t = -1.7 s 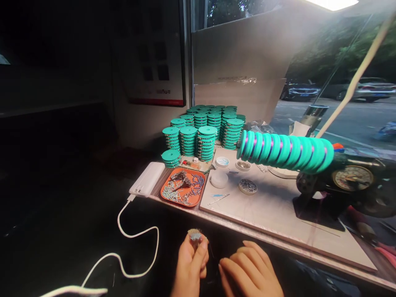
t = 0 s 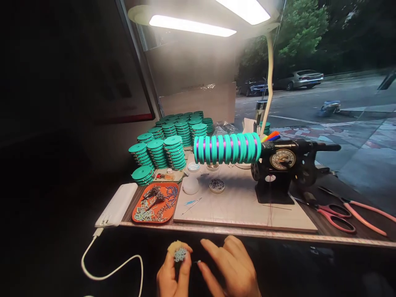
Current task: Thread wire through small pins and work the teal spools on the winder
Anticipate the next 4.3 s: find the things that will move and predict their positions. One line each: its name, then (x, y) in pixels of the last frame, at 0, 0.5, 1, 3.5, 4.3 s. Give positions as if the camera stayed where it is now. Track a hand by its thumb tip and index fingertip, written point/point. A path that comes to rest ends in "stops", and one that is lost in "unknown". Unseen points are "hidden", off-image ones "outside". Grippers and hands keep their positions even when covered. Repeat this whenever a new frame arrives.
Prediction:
bundle of small grey pins: (180, 254) (157, 250) (174, 253) (174, 244) (163, 260)
left hand: (190, 253)/(191, 251) (166, 242)/(162, 260) (183, 252)/(185, 265) (183, 245)/(186, 254) (178, 258)/(183, 259)
right hand: (206, 261)/(202, 243) (202, 263)/(202, 278) (203, 267)/(202, 272) (188, 272)/(184, 271) (201, 273)/(197, 276)

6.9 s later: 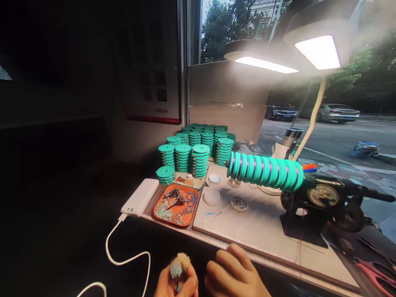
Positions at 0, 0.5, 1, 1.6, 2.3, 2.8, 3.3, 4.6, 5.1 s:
bundle of small grey pins: hidden hidden (168, 237) (192, 203) (182, 241) (176, 267) (184, 271) (188, 274) (190, 275)
thin wire: hidden hidden hidden hidden hidden hidden (206, 291) hidden (207, 278)
right hand: (218, 275)/(211, 277) (230, 184)/(224, 186) (232, 188)/(227, 188) (229, 186)/(225, 184) (190, 283)/(192, 288) (218, 288)/(216, 296) (215, 292)/outside (210, 296)/outside (215, 291)/(212, 296)

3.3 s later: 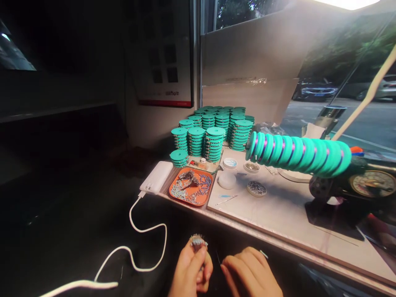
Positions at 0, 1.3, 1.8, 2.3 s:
bundle of small grey pins: (198, 242) (201, 245) (203, 245) (214, 241)
thin wire: (219, 260) hidden (220, 250) (229, 250)
left hand: (208, 242)/(207, 253) (212, 248)/(205, 264) (215, 253)/(212, 258) (231, 249)/(223, 256)
right hand: (228, 262)/(225, 268) (224, 265)/(221, 274) (228, 261)/(225, 265) (236, 256)/(233, 259)

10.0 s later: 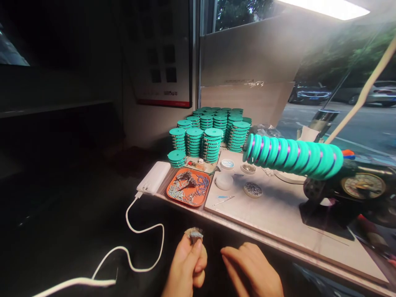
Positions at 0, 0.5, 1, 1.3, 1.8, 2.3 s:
bundle of small grey pins: (196, 235) (194, 235) (193, 237) (196, 240) (198, 242) (181, 234)
left hand: (203, 236)/(204, 242) (206, 237)/(206, 248) (206, 238)/(204, 246) (210, 241)/(206, 247) (210, 244)/(210, 253) (192, 233)/(190, 252)
right hand: (228, 261)/(224, 257) (226, 260)/(221, 263) (226, 261)/(220, 264) (227, 258)/(223, 261) (219, 259)/(215, 255) (218, 265)/(224, 286)

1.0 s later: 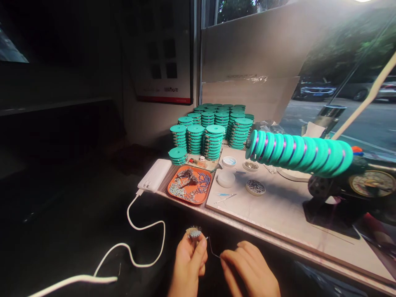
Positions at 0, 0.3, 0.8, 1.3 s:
bundle of small grey pins: (194, 234) (197, 237) (200, 240) (182, 232)
left hand: (208, 236)/(206, 243) (211, 239)/(207, 245) (211, 241)/(211, 251) (193, 231)/(191, 250)
right hand: (228, 259)/(222, 262) (228, 256)/(224, 259) (220, 256)/(217, 252) (219, 263)/(225, 283)

